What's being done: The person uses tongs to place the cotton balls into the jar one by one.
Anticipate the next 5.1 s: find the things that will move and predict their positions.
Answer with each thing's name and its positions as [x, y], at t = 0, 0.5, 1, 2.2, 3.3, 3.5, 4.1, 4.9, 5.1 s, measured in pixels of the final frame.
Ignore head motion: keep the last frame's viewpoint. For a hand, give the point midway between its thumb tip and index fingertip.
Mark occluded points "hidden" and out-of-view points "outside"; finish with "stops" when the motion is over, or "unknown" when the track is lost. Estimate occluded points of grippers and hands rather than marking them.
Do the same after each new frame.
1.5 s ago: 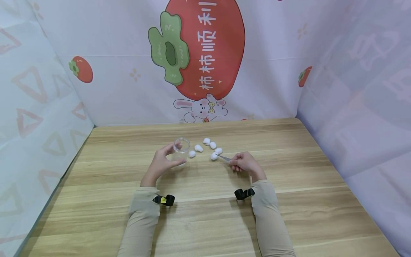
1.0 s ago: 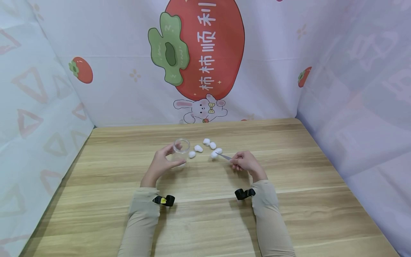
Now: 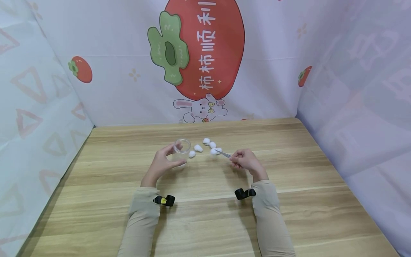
metal tongs: [226, 154] [226, 153] [224, 152] [223, 148] [222, 147] [222, 147] [221, 146] stops
white cotton ball: [214, 151] [213, 150] [211, 149] [209, 144] [208, 142] [208, 142] [206, 142] stops
right hand: [231, 161] [231, 159] [229, 158] [228, 154] [228, 152] [227, 152] [226, 151] stops

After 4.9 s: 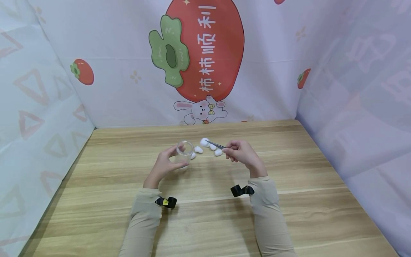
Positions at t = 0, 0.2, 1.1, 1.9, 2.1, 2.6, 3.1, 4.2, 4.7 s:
metal tongs: [219, 146] [218, 146] [216, 146] [213, 146] [212, 147] [210, 147] [207, 148] [203, 151] [203, 150]
white cotton ball: [204, 142] [203, 142] [201, 142] [198, 142] [197, 143] [195, 144] [193, 145] [188, 148] [187, 160]
right hand: [224, 152] [223, 152] [221, 152] [218, 152] [217, 152] [216, 153] [213, 153] [209, 157] [209, 157]

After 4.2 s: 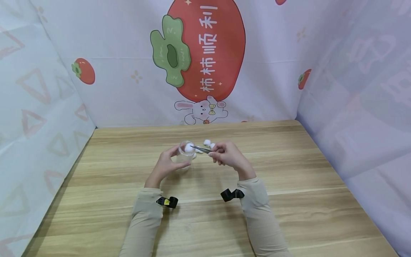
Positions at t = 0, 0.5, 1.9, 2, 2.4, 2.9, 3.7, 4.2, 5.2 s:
metal tongs: [204, 151] [204, 150] [212, 149] [212, 149] [215, 149] [219, 149] [220, 149] [223, 149] [227, 151]
white cotton ball: [189, 148] [188, 159] stops
right hand: [210, 156] [210, 157] [217, 155] [218, 156] [220, 156] [223, 156] [225, 156] [227, 156] [230, 157]

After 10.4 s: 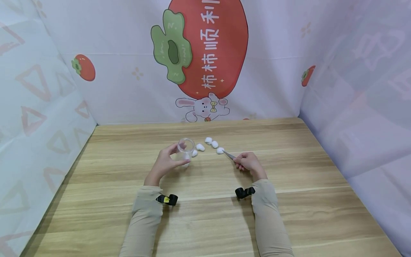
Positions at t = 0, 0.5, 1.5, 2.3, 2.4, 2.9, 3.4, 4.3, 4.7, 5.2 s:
metal tongs: [231, 156] [231, 156] [232, 154] [232, 154] [232, 153] [233, 152] [233, 150] [233, 148] stops
white cotton ball: [220, 151] [220, 150] [220, 149] [220, 148] [220, 147] [220, 145] [220, 144] [220, 141] stops
right hand: [235, 162] [235, 162] [236, 161] [236, 159] [236, 159] [237, 158] [237, 156] stops

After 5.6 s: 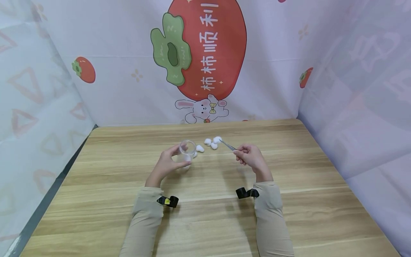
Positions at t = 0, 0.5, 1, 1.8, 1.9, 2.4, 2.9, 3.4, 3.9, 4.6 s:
metal tongs: [231, 147] [230, 147] [228, 147] [224, 146] [223, 146] [221, 146] [219, 146] [217, 146] [216, 145] [212, 148]
white cotton ball: [217, 140] [216, 140] [214, 139] [210, 140] [210, 140] [207, 140] [204, 140] [202, 140] [201, 140] [197, 142]
right hand: [235, 154] [235, 152] [232, 153] [228, 152] [228, 152] [226, 152] [224, 153] [223, 153] [221, 153] [217, 154]

